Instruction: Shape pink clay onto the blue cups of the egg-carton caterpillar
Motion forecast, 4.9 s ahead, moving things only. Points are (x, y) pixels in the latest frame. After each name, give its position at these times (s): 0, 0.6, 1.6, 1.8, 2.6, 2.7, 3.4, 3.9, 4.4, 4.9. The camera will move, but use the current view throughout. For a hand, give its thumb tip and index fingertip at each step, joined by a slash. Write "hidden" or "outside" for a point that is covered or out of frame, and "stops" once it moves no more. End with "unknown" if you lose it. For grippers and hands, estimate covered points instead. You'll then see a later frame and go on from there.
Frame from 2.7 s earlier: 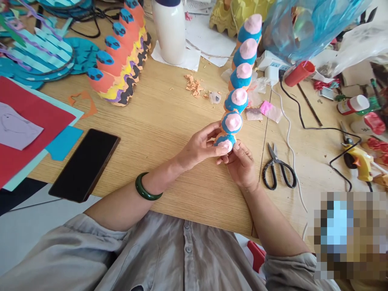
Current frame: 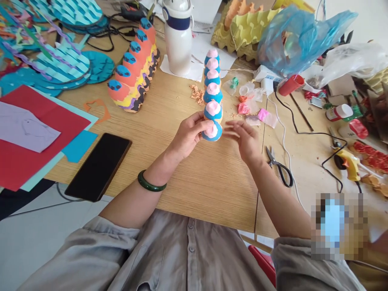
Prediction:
blue and pink egg-carton caterpillar: (213, 89) (224, 104) (239, 106) (246, 103) (250, 104) (251, 104) (246, 104) (244, 105) (243, 108) (255, 105)
left hand: (215, 123)/(212, 121) (225, 133)/(220, 134) (236, 153)/(236, 137) (236, 154)/(239, 133) (238, 157)/(237, 129) (238, 155)/(237, 129) (236, 150)/(239, 135) (237, 149)/(241, 137) (238, 156)/(241, 135) (236, 154)/(231, 122)
right hand: (232, 123)/(229, 124) (265, 117)/(257, 120) (238, 144)/(235, 139) (238, 145)/(236, 139) (237, 146)/(237, 141) (237, 146)/(237, 141) (237, 146)/(236, 141) (240, 144)/(238, 141) stops

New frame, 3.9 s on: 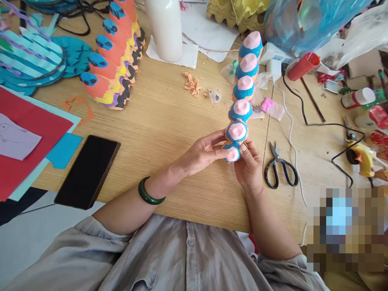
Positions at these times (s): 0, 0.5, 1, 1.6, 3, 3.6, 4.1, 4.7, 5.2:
blue and pink egg-carton caterpillar: (244, 97) (243, 100) (258, 96) (253, 98) (236, 112) (237, 111) (244, 108) (256, 98) (255, 99)
left hand: (235, 152)/(240, 135) (236, 158)/(241, 132) (235, 157)/(230, 117) (233, 154)/(233, 120) (239, 161)/(223, 116) (235, 152)/(233, 122) (237, 159)/(235, 123) (232, 152)/(238, 122) (226, 147)/(237, 122)
right hand: (239, 144)/(238, 139) (239, 144)/(239, 140) (239, 144)/(240, 138) (239, 144)/(239, 138) (238, 141)/(236, 140) (243, 140)/(236, 143) (242, 144)/(236, 141) (240, 149)/(239, 142) (235, 151)/(236, 143)

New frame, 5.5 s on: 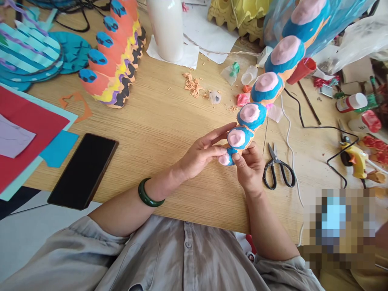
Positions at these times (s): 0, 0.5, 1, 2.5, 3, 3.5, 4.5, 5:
blue and pink egg-carton caterpillar: (258, 102) (249, 102) (247, 104) (249, 100) (247, 102) (240, 104) (237, 111) (239, 111)
left hand: (229, 149)/(237, 124) (227, 151)/(238, 128) (227, 143)/(236, 129) (229, 140)/(234, 132) (236, 150)/(236, 147) (237, 151)/(237, 144) (232, 148)/(234, 137) (233, 143)/(236, 138)
right hand: (233, 154)/(235, 146) (229, 155)/(231, 147) (230, 153)/(232, 144) (239, 149)/(239, 141) (243, 148)/(241, 141) (238, 149)/(234, 142) (234, 143)/(231, 140) (236, 142)/(233, 139)

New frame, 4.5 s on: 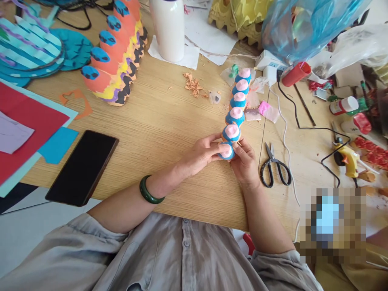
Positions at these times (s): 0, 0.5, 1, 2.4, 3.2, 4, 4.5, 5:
blue and pink egg-carton caterpillar: (236, 111) (238, 111) (239, 111) (248, 112) (252, 106) (262, 98) (267, 97) (275, 98)
left hand: (232, 146)/(233, 136) (233, 141)/(235, 137) (236, 156)/(237, 133) (234, 145)/(238, 136) (237, 163)/(243, 141) (237, 148)/(233, 136) (237, 152)/(234, 136) (232, 141)/(229, 134)
right hand: (233, 142)/(230, 139) (235, 141)/(232, 138) (238, 138)/(234, 138) (245, 138)/(241, 138) (246, 144)/(242, 137) (238, 146)/(240, 139) (238, 146)/(238, 140) (248, 141)/(249, 136)

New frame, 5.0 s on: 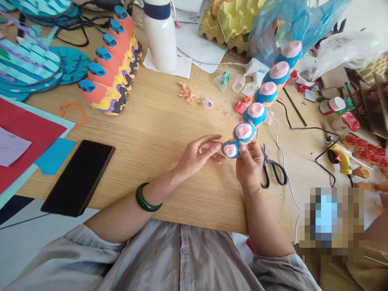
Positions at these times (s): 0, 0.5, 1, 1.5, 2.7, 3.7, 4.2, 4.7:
blue and pink egg-carton caterpillar: (261, 103) (260, 102) (245, 101) (248, 110) (239, 113) (233, 114) (233, 102) (235, 103)
left hand: (224, 144)/(223, 137) (220, 151)/(224, 134) (217, 154)/(227, 129) (225, 145)/(220, 132) (225, 142)/(223, 154) (227, 147)/(221, 153) (224, 144)/(216, 147) (227, 148)/(217, 149)
right hand: (240, 144)/(241, 138) (239, 144)/(241, 139) (233, 146)/(234, 140) (240, 143)/(238, 138) (238, 144)/(234, 140) (230, 143)/(229, 140) (224, 136)/(224, 133) (225, 139)/(224, 134)

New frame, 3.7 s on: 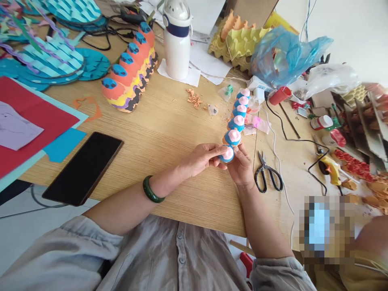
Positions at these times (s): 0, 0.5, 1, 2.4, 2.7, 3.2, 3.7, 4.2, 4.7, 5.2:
blue and pink egg-carton caterpillar: (238, 120) (238, 109) (240, 111) (242, 113) (243, 113) (235, 113) (230, 116) stops
left hand: (232, 147)/(224, 154) (229, 144)/(219, 149) (230, 150)/(220, 151) (232, 147)/(223, 151) (229, 141)/(222, 151) (219, 127)/(218, 134) (226, 142)/(223, 126) (227, 146)/(224, 126) (228, 145)/(223, 127) (225, 142)/(223, 125)
right hand: (233, 145)/(232, 143) (228, 139)/(228, 137) (228, 142)/(227, 137) (233, 142)/(229, 139) (232, 143)/(231, 140) (226, 146)/(225, 142) (224, 146)/(220, 146) stops

